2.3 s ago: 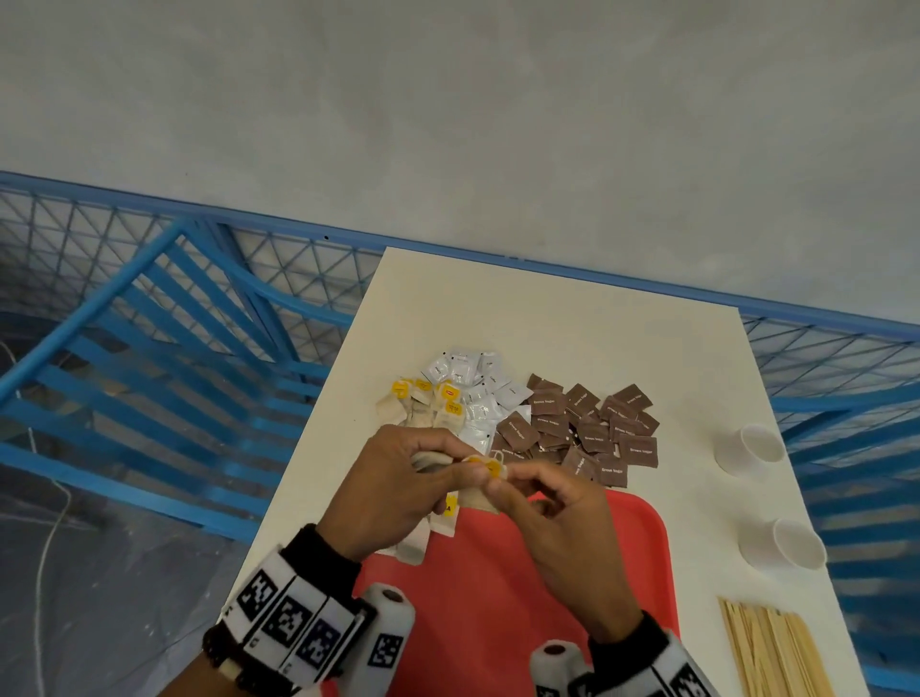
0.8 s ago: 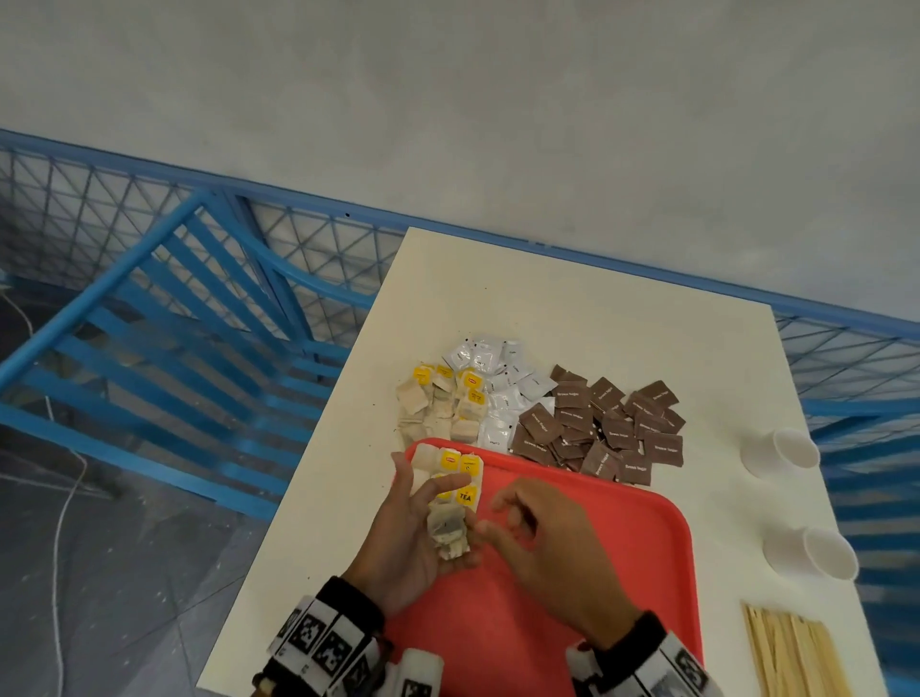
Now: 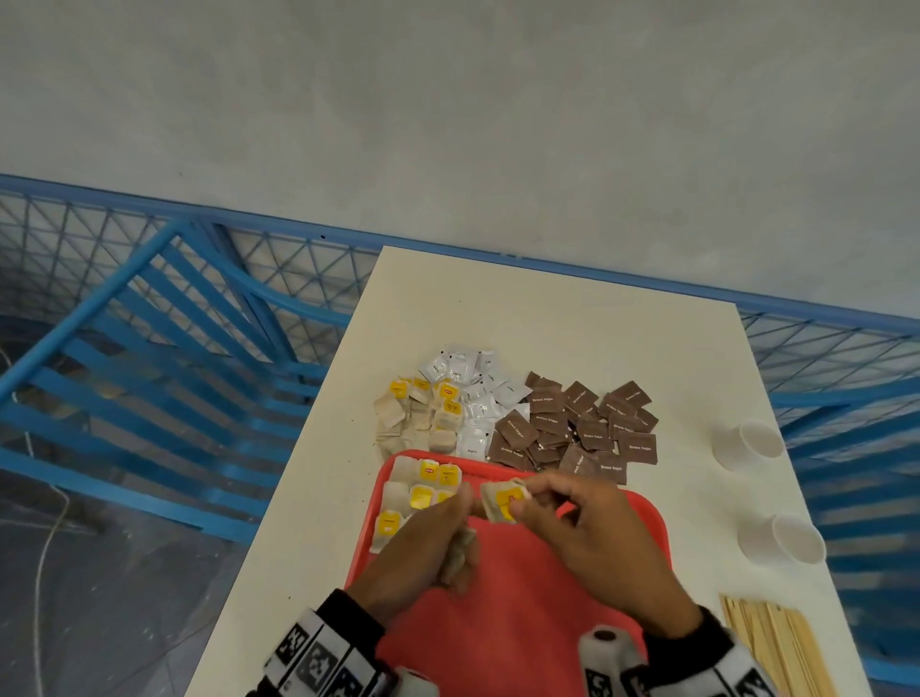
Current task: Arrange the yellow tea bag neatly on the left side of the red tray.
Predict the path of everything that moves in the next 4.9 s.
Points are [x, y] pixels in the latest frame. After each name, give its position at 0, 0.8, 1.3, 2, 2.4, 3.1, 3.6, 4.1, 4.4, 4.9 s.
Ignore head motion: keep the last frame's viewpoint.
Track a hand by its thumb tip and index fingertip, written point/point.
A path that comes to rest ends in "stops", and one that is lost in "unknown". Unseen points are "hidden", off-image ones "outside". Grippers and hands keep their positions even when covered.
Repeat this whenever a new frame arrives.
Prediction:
yellow-tagged tea bag: [505, 500] [472, 446] [417, 482] [377, 567] [376, 554] hidden hidden hidden hidden hidden
yellow-tagged tea bag: hidden hidden hidden hidden hidden [422, 528] [492, 491] [489, 461] [479, 472] [431, 503]
left hand: [464, 478]/[495, 528] [458, 441]/[458, 451] [412, 497]/[406, 499] [367, 572]/[353, 574] [380, 569]/[342, 552] [369, 441]/[450, 478] [470, 465]/[491, 457] [478, 457]/[474, 456] [480, 457]/[468, 453] [402, 522]/[395, 519]
right hand: [513, 505]/[503, 506] [468, 478]/[468, 474] [420, 483]/[421, 476] [384, 553]/[382, 559] [391, 529]/[396, 529] [442, 562]/[421, 537] [502, 493]/[503, 492] [491, 500]/[491, 485] [485, 461]/[479, 448] [427, 500]/[432, 503]

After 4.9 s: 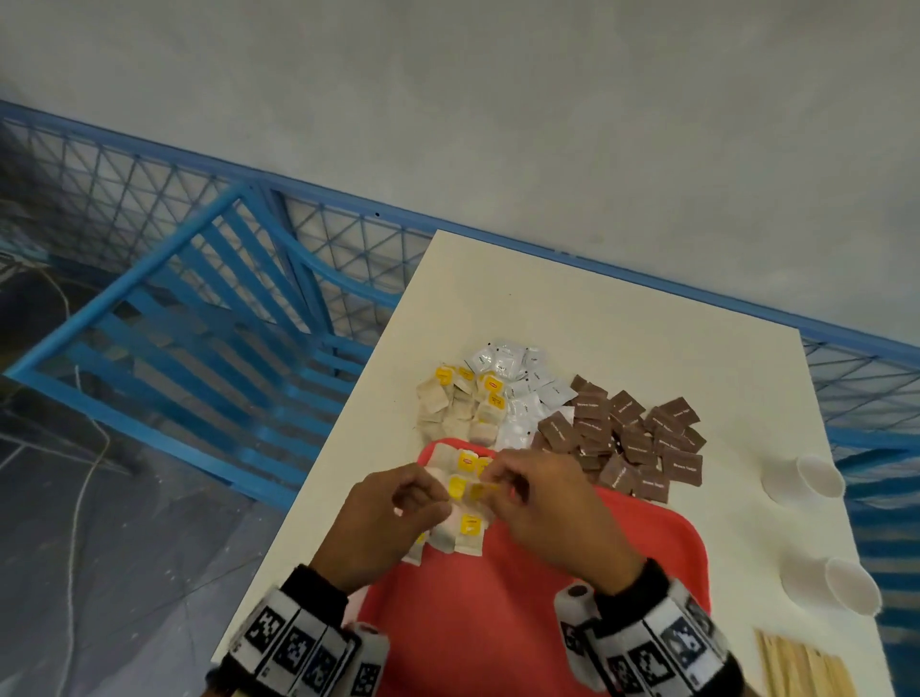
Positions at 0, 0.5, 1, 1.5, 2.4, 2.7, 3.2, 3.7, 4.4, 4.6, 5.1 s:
yellow-tagged tea bag: [484, 496] [434, 560] [436, 548] stops
yellow-tagged tea bag: hidden hidden hidden hidden hidden hidden hidden [540, 471] [608, 456] [571, 462] [523, 474]
handful of tea bags: hidden hidden [484, 408] [484, 408] [485, 396] [507, 398] [541, 419] [541, 502] [495, 513] [486, 448] [450, 472]
left hand: [450, 510]/[444, 507] [400, 568]/[412, 551] [407, 557]/[414, 553] [411, 580]/[409, 571] [458, 457]/[445, 466] [461, 455]/[444, 469] [507, 378]/[541, 409] [568, 480]/[567, 495] [509, 496]/[536, 502] [547, 447]/[538, 442] [503, 464]/[502, 472]
right hand: [480, 492]/[485, 496] [451, 552]/[437, 561] [438, 530]/[444, 522] [445, 574]/[435, 573] [484, 418]/[480, 403] [513, 403]/[505, 394] [544, 424]/[540, 414] [589, 479]/[585, 464] [612, 448]/[613, 455] [577, 454]/[575, 460] [533, 505]/[525, 491]

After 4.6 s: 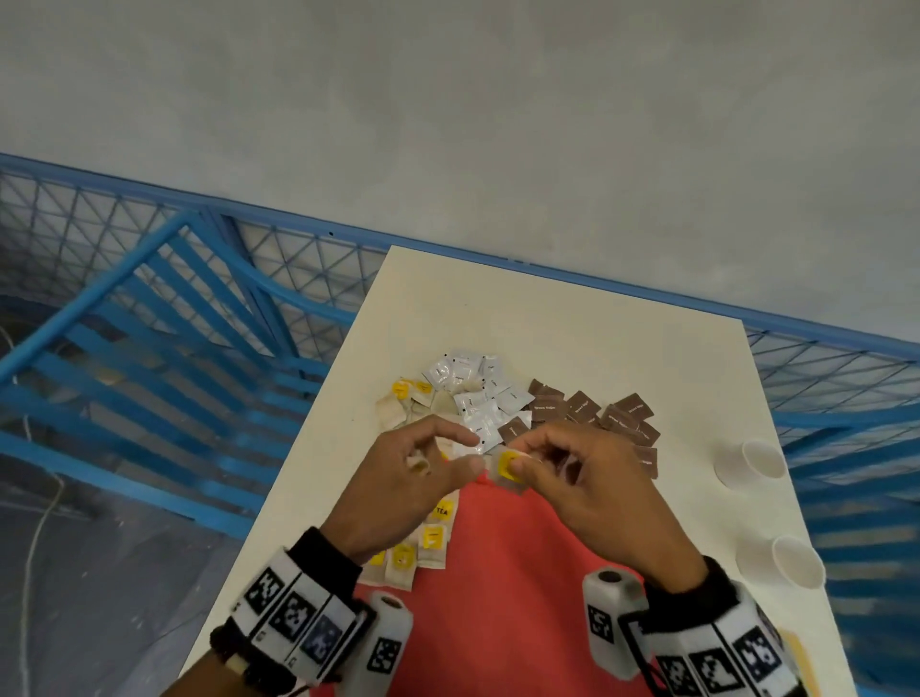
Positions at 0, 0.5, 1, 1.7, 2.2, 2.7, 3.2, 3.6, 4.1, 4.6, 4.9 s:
yellow-tagged tea bag: [505, 467] [460, 483] [446, 579] [425, 575] hidden hidden hidden [408, 566] stops
yellow-tagged tea bag: hidden hidden hidden hidden hidden [454, 591] [507, 528] [429, 533] [363, 626] [349, 597] hidden
handful of tea bags: [418, 461] [384, 488] [333, 535] [365, 559] [389, 576] [451, 603] [432, 600] [377, 544] [351, 571] [327, 597] [314, 611]
left hand: [481, 454]/[474, 450] [441, 475]/[441, 483] [378, 514]/[379, 529] [387, 574]/[391, 581] [369, 494]/[434, 531] [445, 502]/[491, 546] [455, 521]/[473, 556] [429, 541]/[421, 550] [301, 617]/[302, 636] [291, 564]/[319, 600] [299, 521]/[361, 550]
right hand: [510, 459]/[508, 465] [467, 514]/[460, 501] [441, 574]/[465, 581] [437, 560]/[449, 557] [425, 567]/[428, 551] [453, 601]/[460, 581] [508, 533]/[515, 546] [435, 528]/[441, 525] [372, 617]/[375, 612] [356, 577]/[365, 574] [330, 590]/[337, 580]

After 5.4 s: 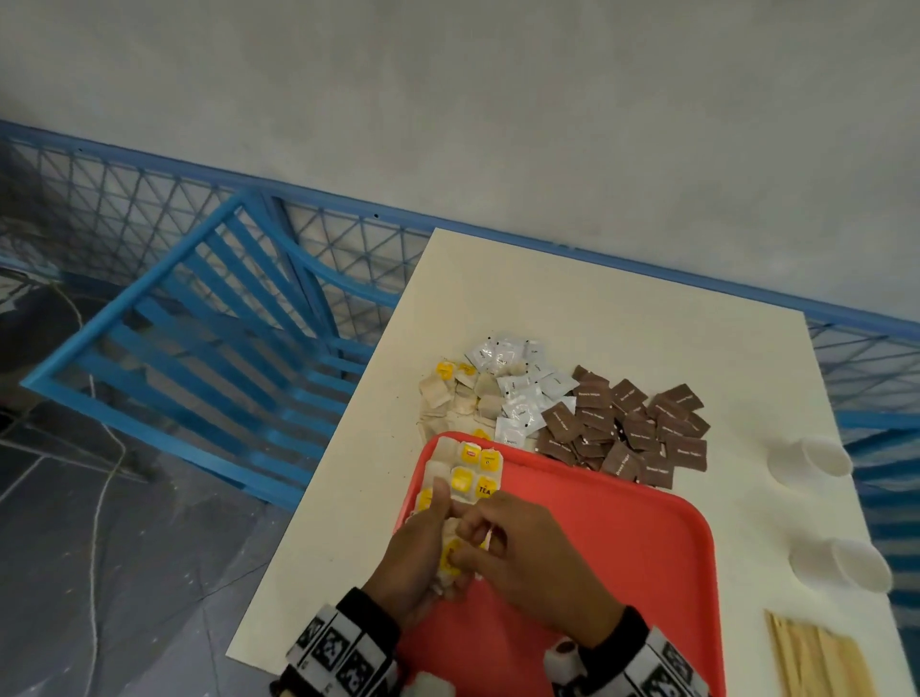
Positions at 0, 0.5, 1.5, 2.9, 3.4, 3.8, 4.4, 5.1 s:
yellow-tagged tea bag: [453, 553] [501, 525] [448, 491] hidden hidden hidden [435, 565] [435, 565]
yellow-tagged tea bag: hidden hidden hidden [462, 517] [526, 482] [506, 544] [460, 585] hidden
handful of tea bags: [447, 566] [464, 550] [402, 504] [440, 557] [453, 507] hidden hidden [460, 578]
left hand: [440, 476]/[486, 526] [489, 472]/[512, 508] [452, 501]/[444, 514] [453, 483]/[478, 526] [510, 498]/[491, 511] [469, 543]/[461, 548] [411, 557]/[415, 583] [471, 515]/[500, 526]
right hand: [451, 559]/[460, 550] [513, 521]/[515, 522] [453, 487]/[458, 490] [460, 516]/[466, 527] [532, 479]/[533, 490] [503, 534]/[505, 531] [474, 569]/[464, 575] [465, 565]/[460, 547]

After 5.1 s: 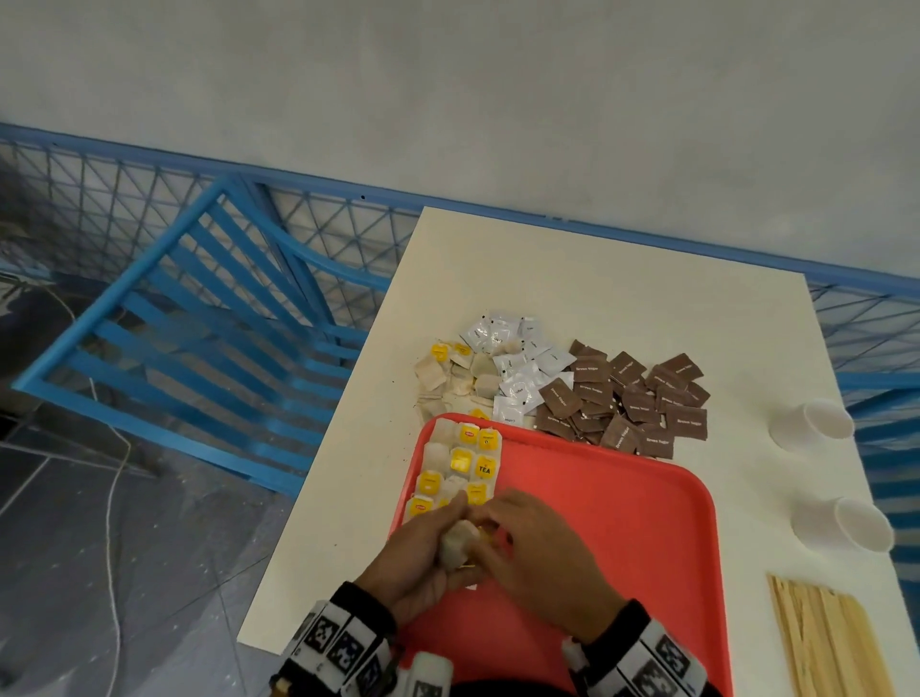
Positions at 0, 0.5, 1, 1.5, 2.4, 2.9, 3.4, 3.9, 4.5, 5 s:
plain beige tea bag: [459, 543] [483, 553] [557, 516] [500, 530] [409, 599] [407, 569] stops
yellow-tagged tea bag: hidden hidden hidden hidden hidden hidden [350, 561] [435, 542] [443, 547] [509, 540]
left hand: [469, 494]/[499, 504] [504, 507]/[532, 520] [508, 481]/[497, 539] [507, 535]/[518, 548] [355, 569]/[353, 580] [398, 576]/[365, 581] [336, 504]/[374, 539] [430, 540]/[459, 514] [471, 549]/[487, 510] [520, 556]/[538, 525]
right hand: [464, 544]/[459, 526] [500, 551]/[503, 548] [576, 515]/[577, 526] [529, 512]/[526, 513] [406, 590]/[410, 587] [409, 559]/[420, 551] [431, 586]/[431, 594] [435, 563]/[437, 531] [513, 493]/[512, 501] [561, 435]/[561, 455]

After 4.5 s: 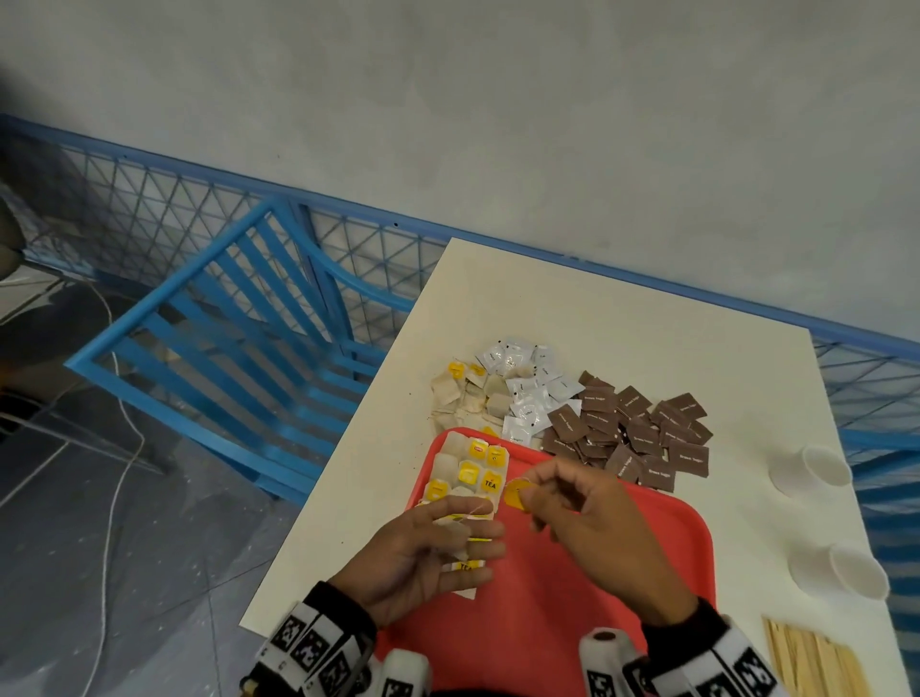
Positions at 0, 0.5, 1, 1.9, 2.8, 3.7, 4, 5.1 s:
yellow-tagged tea bag: [453, 537] [517, 528] [535, 504] [497, 516] [463, 500] [431, 581] [429, 582] hidden
left hand: [478, 541]/[495, 511] [524, 550]/[543, 524] [553, 505]/[575, 511] [506, 512]/[500, 519] [456, 513]/[456, 503] [393, 596]/[399, 606] [396, 608]/[401, 605] [418, 448]/[410, 457]
right hand: [521, 493]/[519, 500] [571, 428]/[569, 449] [630, 391]/[605, 392] [617, 413]/[613, 410] [462, 503]/[466, 489] [444, 573]/[447, 571] [433, 565]/[442, 557] [455, 405]/[449, 392]

